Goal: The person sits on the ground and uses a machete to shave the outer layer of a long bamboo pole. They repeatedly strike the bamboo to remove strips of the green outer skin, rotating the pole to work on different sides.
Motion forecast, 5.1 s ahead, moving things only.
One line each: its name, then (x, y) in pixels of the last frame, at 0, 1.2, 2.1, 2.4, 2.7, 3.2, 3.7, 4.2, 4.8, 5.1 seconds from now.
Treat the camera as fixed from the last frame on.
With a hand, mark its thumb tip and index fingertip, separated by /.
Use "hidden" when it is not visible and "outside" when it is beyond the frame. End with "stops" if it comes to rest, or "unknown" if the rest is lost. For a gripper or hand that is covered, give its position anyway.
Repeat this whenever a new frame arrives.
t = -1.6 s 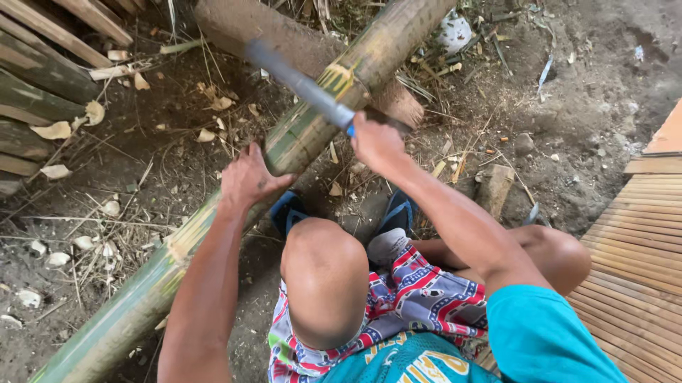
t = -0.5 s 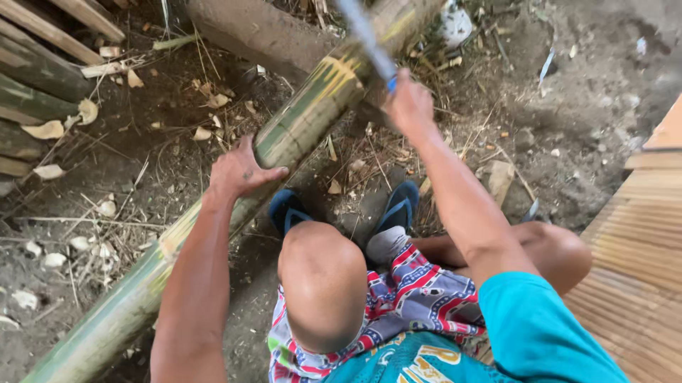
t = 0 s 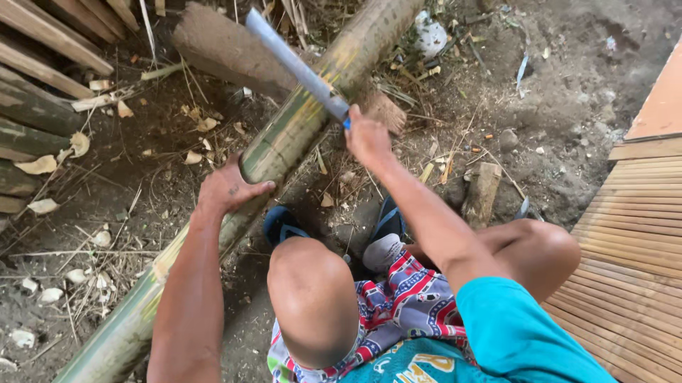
machete with blue handle: (309, 80) (301, 78) (265, 130) (306, 83) (329, 67) (302, 77) (335, 53) (288, 84) (250, 131) (281, 88)
long green bamboo pole: (256, 172) (273, 162) (244, 188) (240, 189) (237, 190) (239, 180) (234, 180) stops
left hand: (271, 188)/(238, 152) (276, 192)/(258, 152) (275, 202)/(229, 159) (273, 202)/(229, 160) (273, 201)/(229, 160) (270, 193)/(227, 154) (269, 191)/(227, 151) (260, 187)/(220, 152) (258, 186)/(227, 145) (257, 184)/(225, 148)
right hand: (354, 129)/(355, 123) (318, 141)/(339, 125) (308, 166)/(322, 152) (345, 133)/(352, 132) (360, 111)/(367, 111) (343, 123)/(347, 118) (365, 98)/(371, 87) (332, 124)/(334, 138) (317, 149)/(319, 143) (323, 137)/(329, 129)

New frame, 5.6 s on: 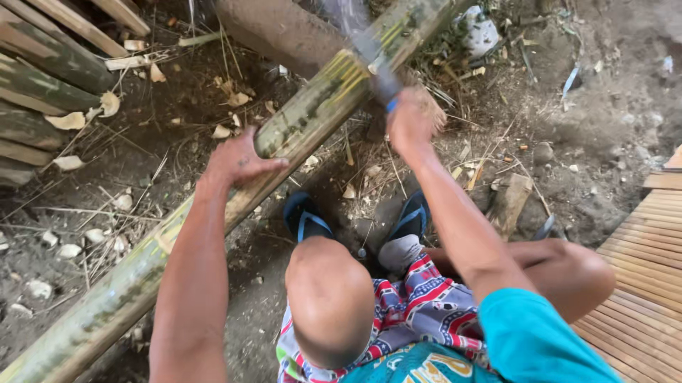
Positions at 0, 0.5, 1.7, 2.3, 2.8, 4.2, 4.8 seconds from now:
machete with blue handle: (368, 51) (368, 61) (309, 113) (330, 93) (335, 81) (410, 51) (330, 76)
long green bamboo pole: (256, 162) (285, 146) (273, 167) (271, 165) (267, 169) (259, 164) (262, 154)
left hand: (285, 170)/(255, 132) (312, 162)/(283, 111) (301, 188)/(260, 146) (302, 189)/(261, 140) (294, 182)/(254, 142) (290, 175)/(248, 127) (287, 169)/(247, 124)
right hand: (407, 91)/(395, 102) (349, 117)/(373, 117) (361, 155)/(365, 140) (387, 137)/(386, 123) (372, 132)/(379, 132) (396, 86)/(417, 91) (355, 129)/(373, 126)

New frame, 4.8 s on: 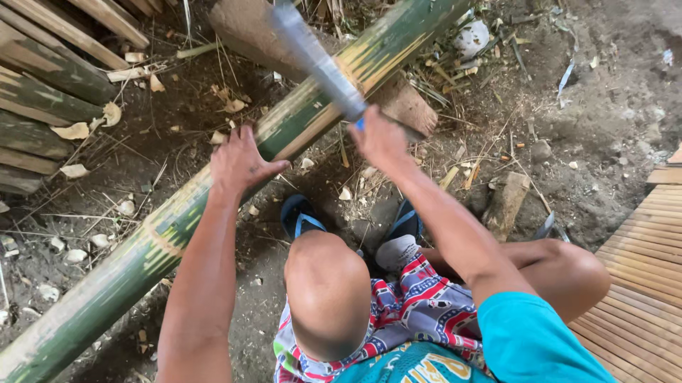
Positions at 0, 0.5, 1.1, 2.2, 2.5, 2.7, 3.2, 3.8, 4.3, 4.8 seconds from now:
machete with blue handle: (328, 74) (394, 50) (451, 49) (359, 59) (334, 72) (331, 86) (344, 74) (359, 64) (306, 76) (348, 56)
long green bamboo pole: (261, 154) (284, 146) (394, 137) (318, 156) (302, 169) (300, 169) (313, 166) (315, 164) (294, 158) (317, 143)
left hand: (286, 169)/(246, 124) (295, 160)/(252, 124) (428, 125)/(404, 67) (350, 149)/(319, 89) (334, 155)/(315, 113) (324, 155)/(303, 116) (347, 145)/(330, 111) (342, 133)/(335, 123) (325, 139)/(300, 107) (344, 139)/(313, 88)
right hand: (354, 127)/(373, 124) (395, 103)/(420, 101) (436, 107)/(462, 111) (362, 123)/(387, 117) (341, 135)/(366, 124) (345, 148)/(369, 138) (362, 137)/(388, 120) (364, 132)/(388, 126) (340, 127)/(364, 109) (388, 98)/(405, 83)

